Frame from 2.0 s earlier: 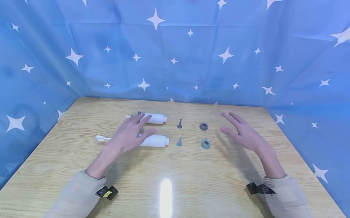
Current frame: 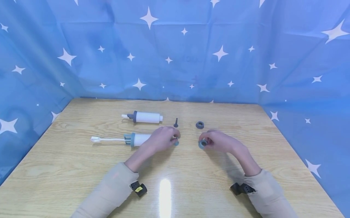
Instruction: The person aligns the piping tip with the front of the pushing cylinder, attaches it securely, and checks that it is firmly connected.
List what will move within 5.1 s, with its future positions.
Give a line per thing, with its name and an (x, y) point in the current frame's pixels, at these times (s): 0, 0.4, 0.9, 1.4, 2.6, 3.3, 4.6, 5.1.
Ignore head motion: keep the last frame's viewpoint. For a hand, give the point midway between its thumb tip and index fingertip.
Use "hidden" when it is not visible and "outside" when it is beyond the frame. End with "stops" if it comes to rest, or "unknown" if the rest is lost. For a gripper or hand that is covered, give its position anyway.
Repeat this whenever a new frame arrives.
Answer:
teal piping tip: (176, 142) (178, 136) (182, 132) (185, 132) (187, 135) (191, 137) (199, 138) (200, 142)
teal coupling ring: (202, 144) (200, 141) (197, 133) (196, 131) (196, 132) (194, 134) (191, 139) (190, 141)
left hand: (182, 140) (184, 134) (186, 132) (189, 135) (194, 138) stops
right hand: (206, 146) (205, 141) (202, 134) (202, 133) (202, 134) (200, 135) (197, 140) (196, 144)

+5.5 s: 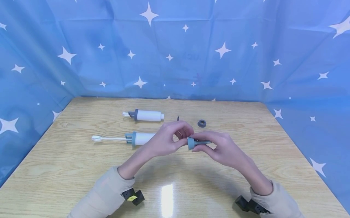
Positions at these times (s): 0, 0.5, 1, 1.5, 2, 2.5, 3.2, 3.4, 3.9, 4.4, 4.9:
white piping syringe with teal collar: (142, 139) (142, 139) (142, 139) (153, 139) (152, 141) (153, 140) (160, 139) (162, 141) (163, 142) (166, 145) (166, 146)
teal piping tip: (202, 142) (206, 138) (206, 136) (205, 136) (206, 136) (205, 136) (201, 139) (200, 141) (200, 142) (200, 143) (204, 143)
teal coupling ring: (190, 143) (194, 138) (195, 136) (195, 136) (195, 136) (195, 136) (191, 139) (190, 141) stops
left hand: (195, 138) (194, 137) (176, 138) (163, 139) (159, 142) (161, 140) (173, 140) (176, 142) (177, 144) (180, 146) (181, 147)
right hand: (197, 145) (200, 139) (200, 136) (200, 136) (201, 136) (202, 136) (197, 140) (196, 142) stops

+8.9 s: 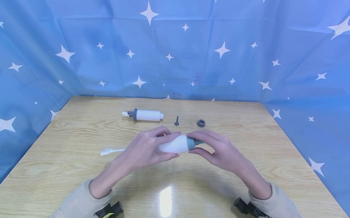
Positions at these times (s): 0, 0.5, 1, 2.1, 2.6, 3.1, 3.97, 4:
left hand: (183, 147) (183, 147) (183, 143) (170, 141) (170, 145) (170, 144) (171, 128) (171, 128)
right hand: (194, 145) (194, 146) (196, 140) (201, 142) (202, 147) (202, 147) (210, 132) (211, 131)

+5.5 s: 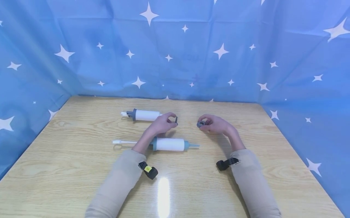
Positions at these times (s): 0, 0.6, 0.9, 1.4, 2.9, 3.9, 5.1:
dark gray piping tip: (176, 121) (176, 126) (176, 124) (180, 114) (179, 117) (188, 116) (190, 116)
dark gray coupling ring: (200, 125) (201, 125) (203, 123) (199, 118) (185, 116) (183, 118) (181, 117)
right hand: (204, 126) (206, 126) (207, 124) (204, 119) (189, 118) (187, 119) (185, 119)

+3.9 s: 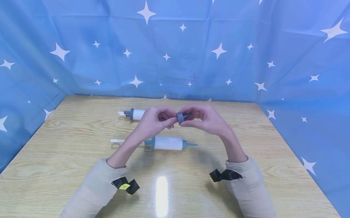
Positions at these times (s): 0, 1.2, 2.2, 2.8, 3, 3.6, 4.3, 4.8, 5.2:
white piping syringe with dark gray collar: (139, 114) (139, 114) (145, 115) (142, 121) (145, 118) (155, 113) (161, 116) stops
dark gray piping tip: (186, 116) (188, 116) (191, 114) (191, 115) (190, 115) (193, 116) (194, 116) (190, 116) (190, 115)
left hand: (182, 120) (178, 118) (152, 114) (147, 120) (150, 118) (161, 114) (168, 118) stops

